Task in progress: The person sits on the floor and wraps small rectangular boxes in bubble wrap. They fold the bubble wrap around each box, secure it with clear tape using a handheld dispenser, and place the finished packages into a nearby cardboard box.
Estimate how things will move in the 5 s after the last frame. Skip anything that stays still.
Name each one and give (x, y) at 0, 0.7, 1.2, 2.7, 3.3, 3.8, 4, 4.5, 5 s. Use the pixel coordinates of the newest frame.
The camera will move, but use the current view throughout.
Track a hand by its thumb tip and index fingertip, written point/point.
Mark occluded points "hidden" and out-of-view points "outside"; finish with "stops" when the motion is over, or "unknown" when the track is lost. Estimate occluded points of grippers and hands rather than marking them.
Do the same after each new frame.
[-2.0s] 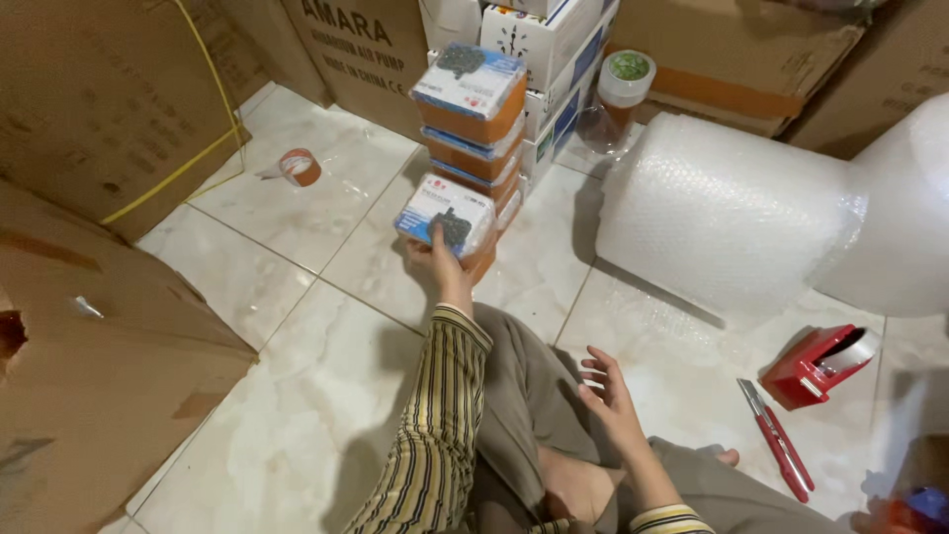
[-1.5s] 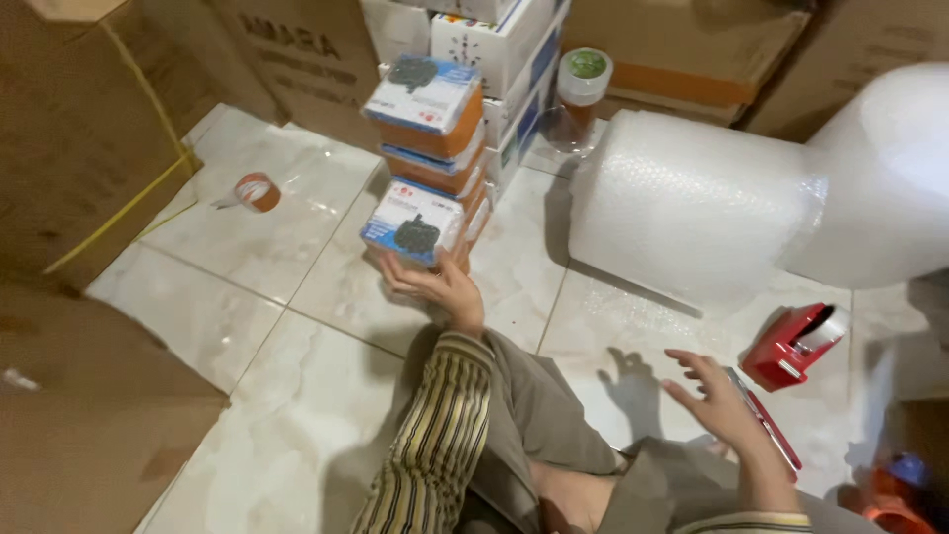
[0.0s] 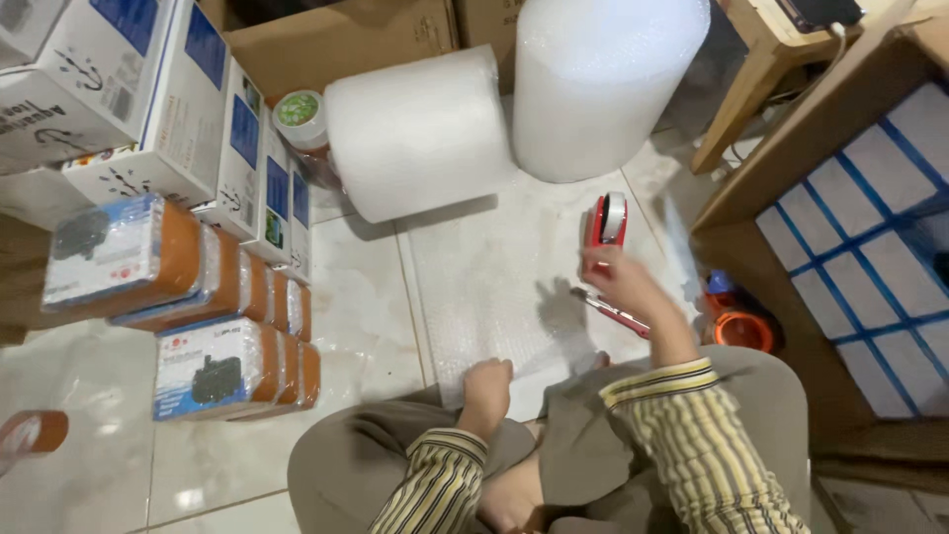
small white and blue pump box: hidden outside outside (482, 301) (489, 293) (491, 290) (490, 317) stops
bubble wrap roll: (420, 133) (420, 133) (420, 133) (436, 186) (438, 181) (438, 181) (438, 181) (450, 219) (460, 225)
bubble wrap sheet: (497, 319) (511, 335) (514, 327) (490, 340) (492, 342) (492, 337) (494, 334) (501, 356) (500, 344)
left hand: (504, 377)/(501, 383) (503, 411)/(504, 406) (508, 405)/(510, 401) (527, 411)/(527, 402) (533, 420)/(533, 405) (524, 409)/(526, 405) (525, 386)/(522, 387) (516, 394)/(516, 394) (492, 323)/(489, 323)
right hand: (584, 278)/(579, 267) (894, 254)/(938, 220) (859, 253)/(919, 214) (486, 347)/(460, 297) (493, 339)/(462, 294) (495, 342)/(463, 292) (517, 379)/(483, 342) (547, 393)/(542, 395) (515, 315)/(512, 313)

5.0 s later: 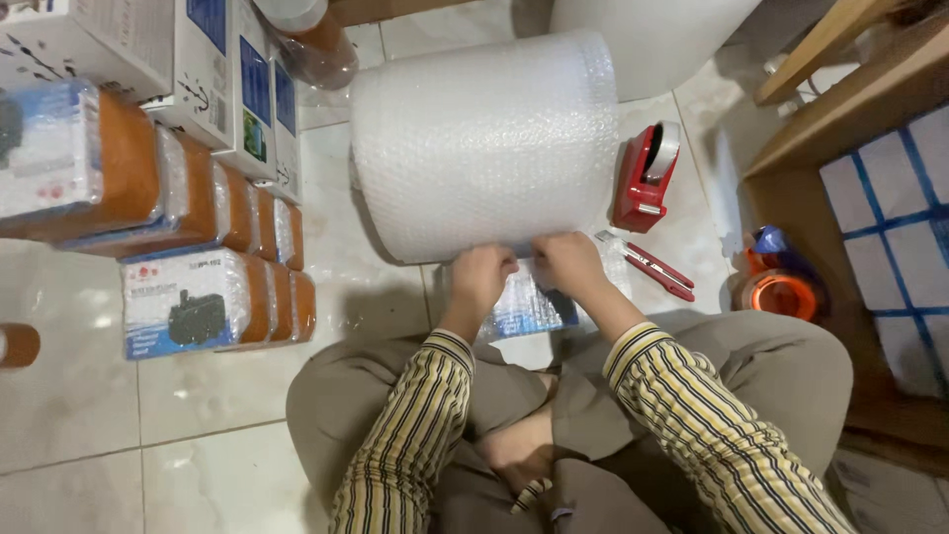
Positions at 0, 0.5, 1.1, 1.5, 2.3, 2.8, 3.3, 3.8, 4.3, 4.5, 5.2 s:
small white and blue pump box: (529, 300) (529, 300) (529, 300) (516, 267) (522, 268) (524, 275) (523, 265) (527, 279) stops
bubble wrap roll: (486, 148) (483, 133) (443, 14) (441, 44) stops
bubble wrap sheet: (526, 297) (525, 289) (519, 288) (521, 306) (530, 318) (531, 319) (536, 299) (521, 272) (522, 277) (524, 275) (532, 272)
left hand: (514, 268)/(510, 266) (515, 262)/(515, 258) (517, 266)/(515, 265) (540, 366)/(539, 380) (553, 419)/(555, 424) (555, 423)/(560, 425) (558, 364)/(554, 365) (505, 229)/(505, 225) (498, 233)/(498, 236) stops
right hand: (541, 261)/(537, 258) (533, 242)/(520, 228) (491, 111)/(475, 66) (523, 309)/(496, 245) (540, 308)/(493, 249) (543, 304)/(493, 251) (547, 321)/(515, 278) (529, 235)/(526, 224) (528, 235)/(527, 230) (531, 233)/(530, 227) (642, 269)/(641, 253)

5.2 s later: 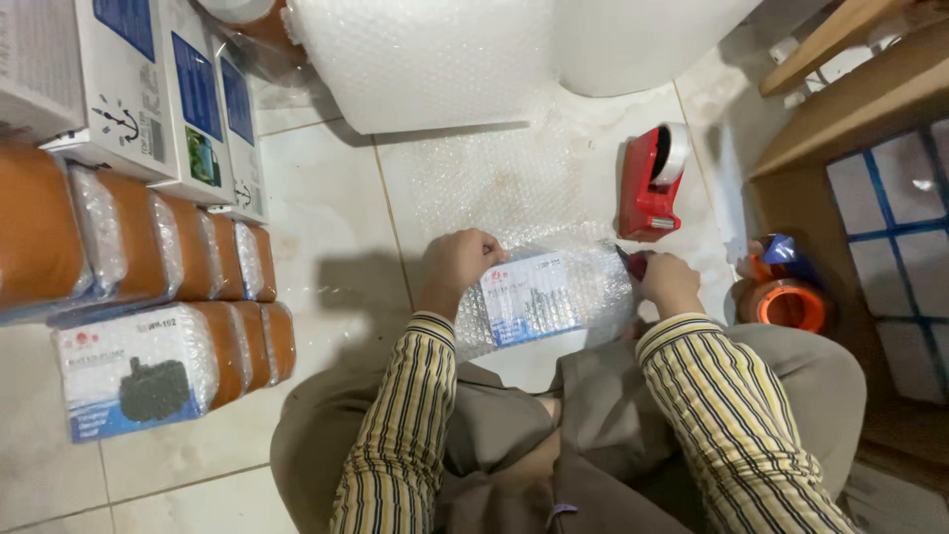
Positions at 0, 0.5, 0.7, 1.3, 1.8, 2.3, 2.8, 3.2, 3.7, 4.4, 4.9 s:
small white and blue pump box: (531, 300) (531, 300) (531, 300) (531, 300) (531, 300) (531, 300) (531, 300) (528, 302) (531, 303) (545, 315) (545, 315)
bubble wrap sheet: (537, 297) (528, 297) (523, 299) (533, 295) (542, 292) (543, 300) (536, 312) (540, 352) (540, 349) (532, 297) (525, 307)
red utility knife: (647, 270) (526, 226) (493, 231) (527, 226) (662, 227) (652, 269) (658, 284) stops
left hand: (502, 260)/(502, 263) (507, 257)/(474, 197) (495, 258)/(462, 208) (506, 253)/(448, 227) (511, 252)/(451, 228) (537, 261)/(520, 261) (543, 322)/(531, 294) (565, 447)/(568, 441) (567, 447)/(569, 441) (526, 258)/(522, 253) (516, 273)/(514, 273)
right hand: (647, 279)/(644, 260) (542, 234)/(511, 214) (488, 245)/(475, 240) (523, 238)/(515, 225) (634, 227)/(629, 229) (654, 265)/(653, 256) (639, 231)/(639, 218) (529, 355)/(499, 279) (531, 348)/(500, 273) (547, 244)/(538, 240) (524, 262)/(521, 255)

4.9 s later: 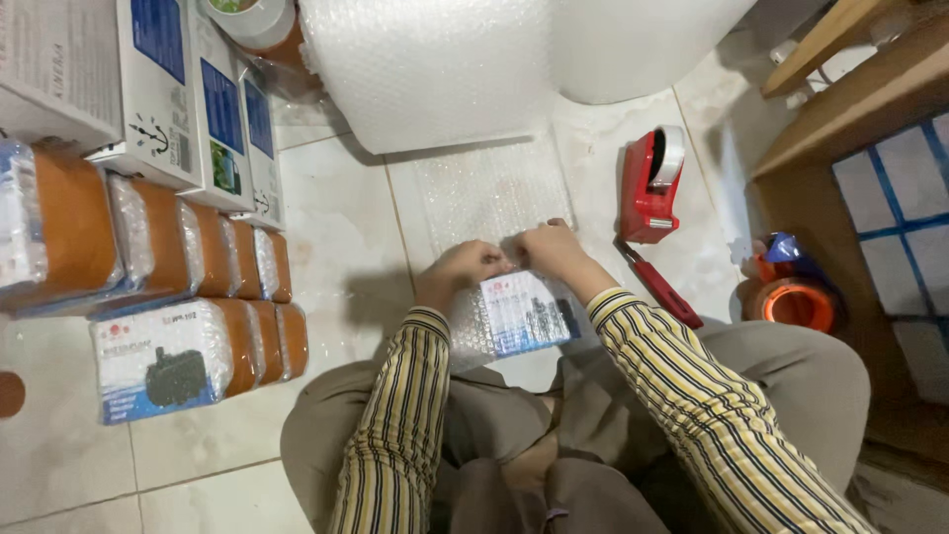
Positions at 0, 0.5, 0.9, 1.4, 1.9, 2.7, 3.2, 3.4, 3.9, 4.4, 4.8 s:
small white and blue pump box: (529, 311) (527, 320) (526, 361) (536, 366) (536, 369) (541, 357) (551, 357) (547, 358) (546, 371) (549, 369) (545, 380)
bubble wrap sheet: (522, 307) (534, 312) (537, 342) (548, 340) (540, 343) (540, 326) (540, 333) (535, 334) (535, 336) stops
left hand: (511, 272)/(510, 273) (505, 270)/(505, 262) (481, 255)/(480, 230) (558, 230)/(561, 232) (514, 294)/(512, 272) (519, 280)/(518, 280) (544, 326)/(539, 325) (540, 330)/(544, 324) (540, 336)/(544, 323) (538, 336)/(544, 322) (538, 337)/(542, 312)
right hand: (522, 263)/(520, 257) (502, 294)/(506, 272) (502, 331)/(509, 308) (504, 330)/(515, 320) (501, 334)/(513, 318) (498, 322)/(512, 292) (552, 347)/(541, 350) (554, 331)/(546, 331) (646, 280)/(634, 285) (623, 294)/(640, 276) (549, 383)/(539, 355)

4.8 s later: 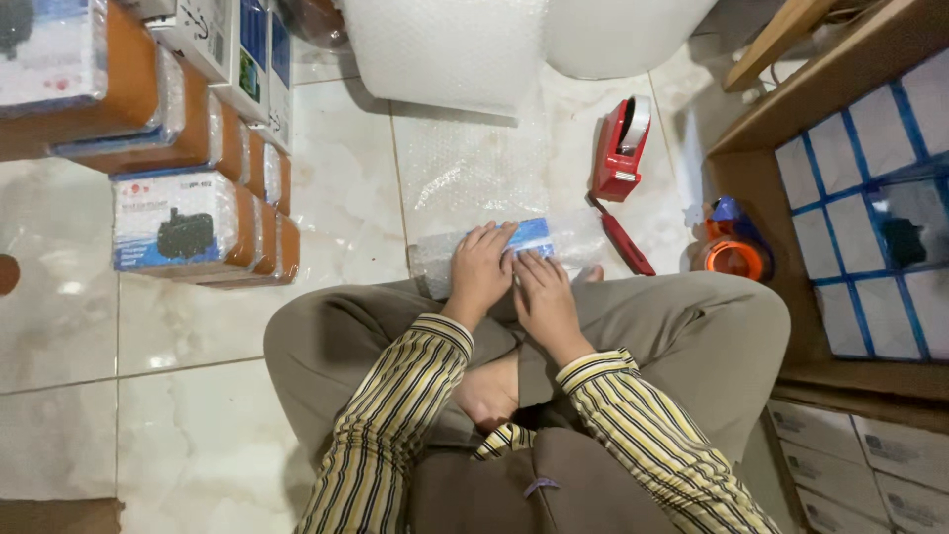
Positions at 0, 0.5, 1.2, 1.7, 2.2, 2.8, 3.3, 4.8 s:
small white and blue pump box: (513, 246) (510, 244) (512, 241) (514, 239) (503, 246) (506, 242) (481, 228) (494, 253)
bubble wrap sheet: (510, 252) (507, 250) (512, 244) (514, 244) (503, 250) (506, 247) (481, 228) (494, 250)
left hand: (512, 252)/(518, 228) (513, 246)/(517, 245) (505, 254)/(521, 249) (506, 253)/(524, 249) (503, 257)/(514, 255) (500, 254)/(486, 241) (434, 248)/(385, 222) (494, 235)/(492, 216)
right hand: (517, 287)/(511, 261) (523, 268)/(512, 255) (627, 165)/(633, 164) (624, 185)/(619, 190) (517, 219)/(518, 224) (516, 257)/(528, 253) (502, 239)/(534, 174) (521, 236)/(524, 213)

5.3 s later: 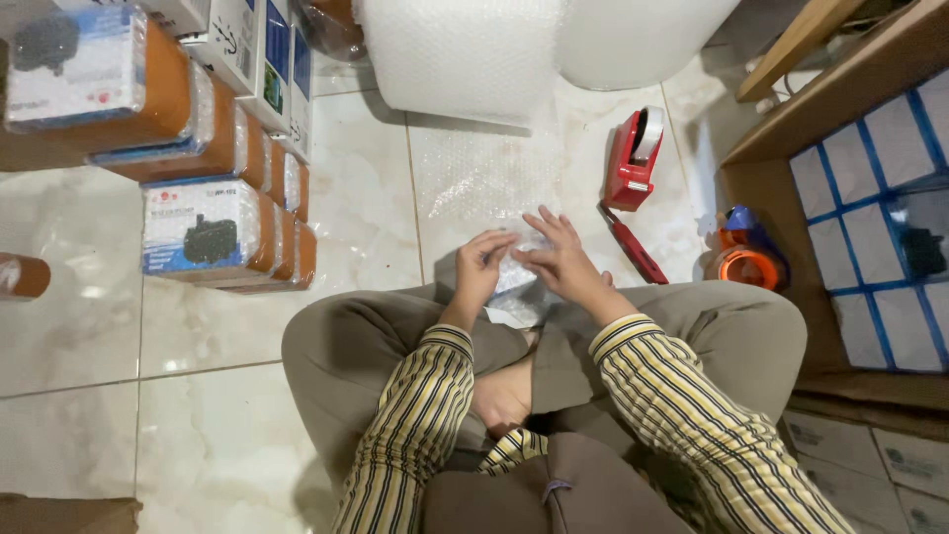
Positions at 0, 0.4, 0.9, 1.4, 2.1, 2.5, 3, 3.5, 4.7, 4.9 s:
small white and blue pump box: (515, 264) (521, 281) (523, 276) (523, 269) (521, 267) (516, 270) (521, 268) (524, 267) (539, 268) (530, 263)
bubble wrap sheet: (515, 264) (521, 281) (523, 276) (523, 269) (521, 267) (516, 270) (521, 268) (524, 267) (540, 262) (530, 259)
left hand: (508, 245)/(519, 239) (527, 275)/(530, 261) (516, 277)/(521, 268) (519, 285)/(530, 271) (518, 278)/(532, 274) (518, 279)/(527, 285) (525, 285)/(514, 275) (528, 274)/(526, 256) (535, 302)/(505, 227) (530, 295)/(481, 233)
right hand: (523, 266)/(515, 259) (525, 270)/(523, 268) (531, 269)/(527, 268) (632, 178)/(638, 177) (604, 194)/(603, 203) (523, 265)/(528, 280) (534, 280)/(550, 290) (526, 285)/(549, 290) (557, 251)/(572, 207) (602, 220)/(612, 190)

